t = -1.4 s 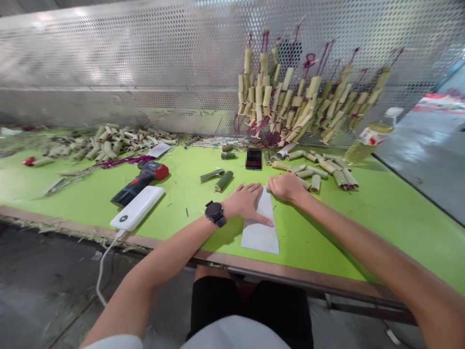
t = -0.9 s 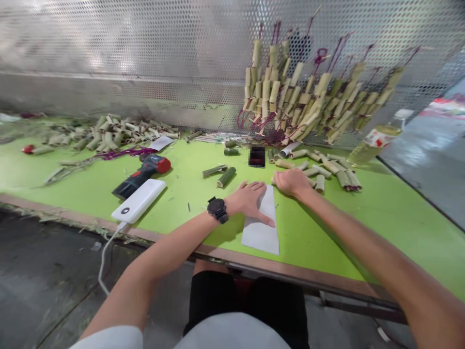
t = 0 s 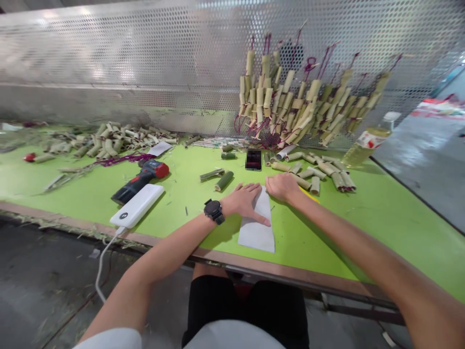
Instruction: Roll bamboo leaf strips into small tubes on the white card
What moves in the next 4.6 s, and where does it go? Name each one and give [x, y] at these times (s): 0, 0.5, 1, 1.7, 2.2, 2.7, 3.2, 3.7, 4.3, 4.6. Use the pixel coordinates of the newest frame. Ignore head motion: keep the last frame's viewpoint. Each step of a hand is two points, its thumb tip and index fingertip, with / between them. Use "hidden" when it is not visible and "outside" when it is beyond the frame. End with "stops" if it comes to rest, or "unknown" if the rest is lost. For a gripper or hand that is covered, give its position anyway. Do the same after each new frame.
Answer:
short pale green bamboo tube: [267, 189] [267, 186] [270, 205] [271, 200] [268, 187] [270, 202] [269, 198] [267, 188] [269, 200] [269, 198]
right hand: [266, 179]/[273, 186] [266, 177]/[272, 184] [268, 193]/[274, 203] [269, 190]/[277, 197] [267, 178]/[273, 184] [268, 192]/[275, 200] [268, 189]/[276, 197] [268, 179]/[273, 186] [267, 190]/[275, 199] [267, 175]/[272, 181]

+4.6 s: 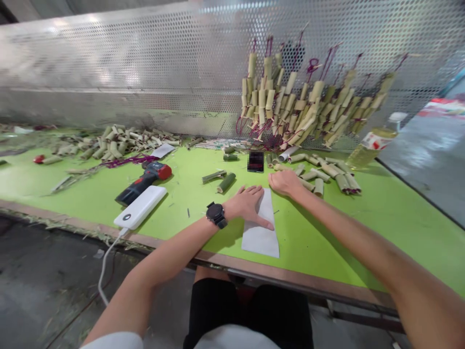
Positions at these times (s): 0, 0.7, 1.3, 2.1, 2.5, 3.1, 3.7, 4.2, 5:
short pale green bamboo tube: [271, 200] [270, 195] [277, 202] [274, 216] [275, 210] [280, 204] [276, 207] stops
left hand: [275, 230]/[267, 188] [275, 230]/[266, 189] [275, 231]/[266, 189] [274, 231]/[270, 194] [277, 214]/[271, 209] [280, 206]/[278, 201] [276, 211]/[277, 204] [278, 212]/[274, 205] [278, 232]/[271, 197]
right hand: [269, 177]/[275, 183] [267, 185]/[275, 193] [282, 184]/[282, 191] [274, 197]/[281, 213] [278, 194]/[285, 213] [283, 189]/[285, 209] [283, 190]/[288, 210] [281, 191]/[287, 211] [278, 193]/[278, 204]

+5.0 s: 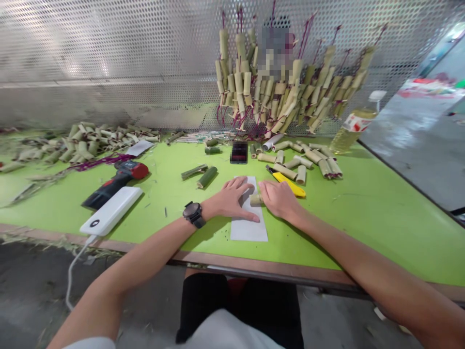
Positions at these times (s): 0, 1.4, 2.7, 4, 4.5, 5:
right hand: [259, 183]/[261, 195] [253, 184]/[258, 196] [253, 187]/[257, 198] [251, 184]/[257, 196] [249, 188]/[253, 198] [251, 191]/[256, 203]

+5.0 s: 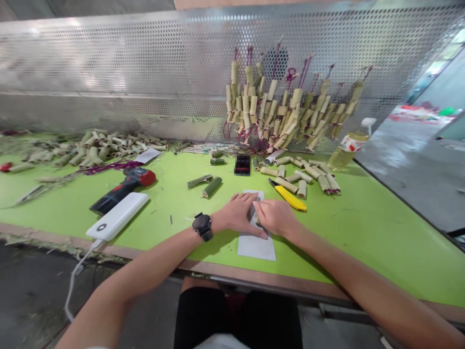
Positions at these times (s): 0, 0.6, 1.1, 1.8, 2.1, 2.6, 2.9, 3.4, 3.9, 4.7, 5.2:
right hand: [255, 203]/[259, 215] [254, 203]/[257, 214] [253, 205]/[256, 214] [257, 199]/[263, 210] [256, 196]/[260, 207] [255, 197]/[258, 206] [254, 203]/[256, 212] [255, 203]/[259, 214] [256, 201]/[260, 210] stops

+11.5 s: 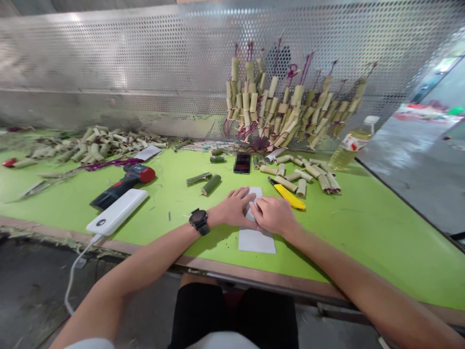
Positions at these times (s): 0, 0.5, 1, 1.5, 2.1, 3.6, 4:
right hand: [251, 203]/[257, 209] [251, 204]/[258, 211] [253, 201]/[260, 207] [267, 189]/[275, 198] [254, 198]/[258, 204] [256, 195]/[263, 201] [252, 201]/[255, 205]

